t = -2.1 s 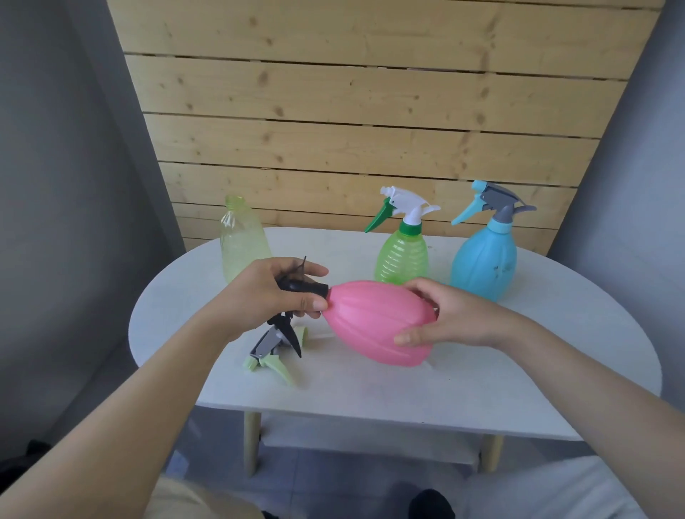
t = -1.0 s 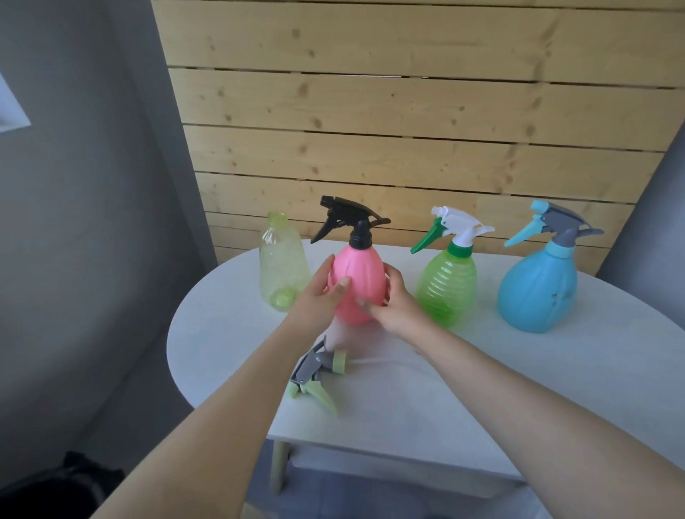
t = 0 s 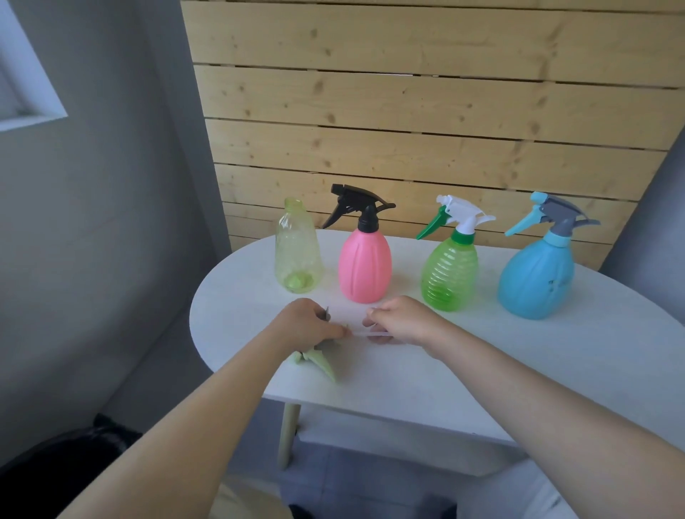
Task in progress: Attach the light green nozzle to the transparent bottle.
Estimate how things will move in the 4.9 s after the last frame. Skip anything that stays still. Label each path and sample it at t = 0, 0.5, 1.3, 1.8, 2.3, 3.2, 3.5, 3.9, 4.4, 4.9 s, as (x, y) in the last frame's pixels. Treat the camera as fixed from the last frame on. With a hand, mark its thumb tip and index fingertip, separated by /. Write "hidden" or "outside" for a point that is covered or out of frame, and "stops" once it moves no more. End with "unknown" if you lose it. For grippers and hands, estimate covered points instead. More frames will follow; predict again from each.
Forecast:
transparent pale green bottle: (298, 248) (298, 248) (288, 245) (323, 247) (459, 288) (522, 328) (520, 328) (506, 327) (475, 338) (472, 350)
light green and gray spray nozzle: (311, 340) (232, 295) (221, 300) (243, 310) (294, 300) (295, 293) (294, 294) (303, 296) (346, 301) (361, 308)
left hand: (348, 333)/(325, 333) (260, 294)/(249, 275) (247, 297)/(237, 279) (275, 306)/(269, 290) (328, 295)/(322, 281) (322, 274)/(319, 266) (322, 276)/(318, 268) (333, 280)/(329, 271) (382, 300)/(377, 280) (395, 318)/(392, 304)
right hand: (369, 309)/(364, 322) (292, 267)/(310, 251) (268, 253)/(302, 238) (307, 270)/(332, 230) (448, 295)/(449, 249) (514, 348)/(507, 290) (513, 347)/(506, 289) (497, 345)/(489, 287) (472, 344)/(451, 295) (472, 350)/(440, 306)

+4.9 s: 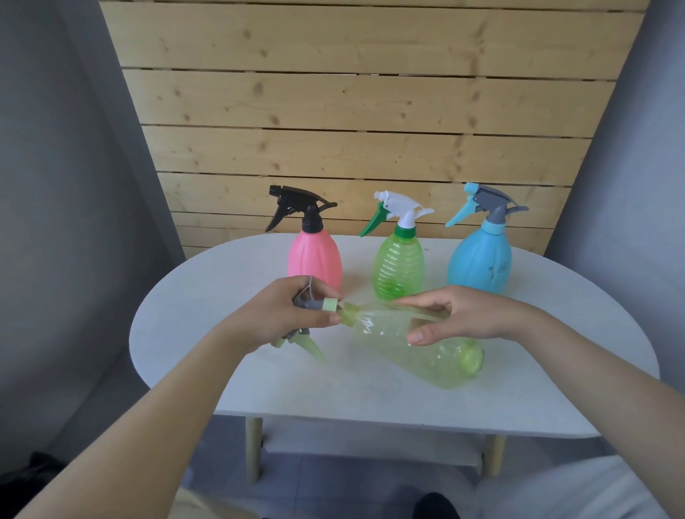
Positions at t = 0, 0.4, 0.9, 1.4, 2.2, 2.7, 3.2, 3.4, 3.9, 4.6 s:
transparent pale green bottle: (414, 341) (420, 340) (421, 339) (418, 354) (375, 310) (364, 300) (362, 294) (370, 305) (363, 295) (367, 293)
light green and gray spray nozzle: (305, 310) (307, 311) (312, 313) (311, 325) (279, 317) (270, 313) (264, 310) (270, 318) (266, 312) (269, 308)
left hand: (338, 317)/(335, 304) (343, 318)/(340, 304) (348, 323)/(347, 309) (346, 340)/(343, 321) (316, 314)/(310, 303) (306, 308)/(302, 300) (301, 303)/(299, 295) (306, 317)/(299, 304) (305, 306)/(298, 298) (307, 306)/(295, 299)
right hand: (410, 342)/(385, 301) (412, 338)/(386, 303) (412, 328)/(383, 307) (402, 333)/(377, 328) (404, 265)/(389, 290) (397, 301)/(388, 259) (401, 302)/(388, 254) (406, 272)/(390, 281) (399, 309)/(387, 259) (396, 275)/(388, 265)

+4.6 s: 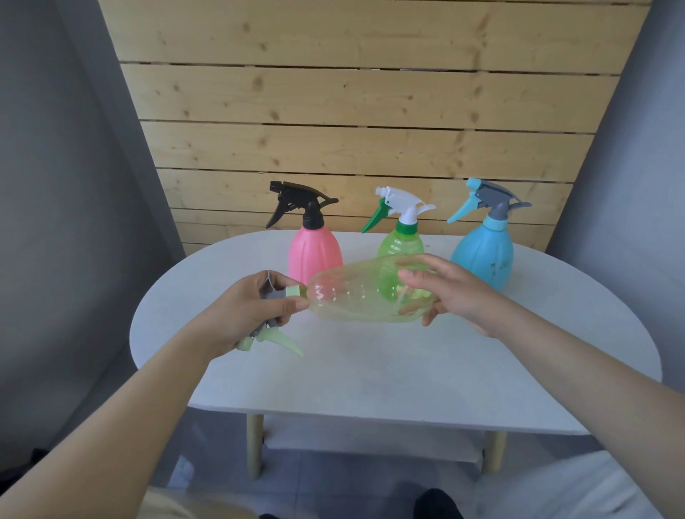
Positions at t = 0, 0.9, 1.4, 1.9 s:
transparent pale green bottle: (368, 290) (376, 287) (295, 261) (235, 262)
light green and gray spray nozzle: (270, 305) (273, 285) (196, 197) (196, 180)
left hand: (309, 302)/(296, 296) (300, 281)/(303, 268) (277, 247)/(289, 247) (250, 253)/(212, 236)
right hand: (398, 272)/(389, 261) (404, 264)/(394, 273) (321, 275)/(333, 260) (297, 269)/(304, 262)

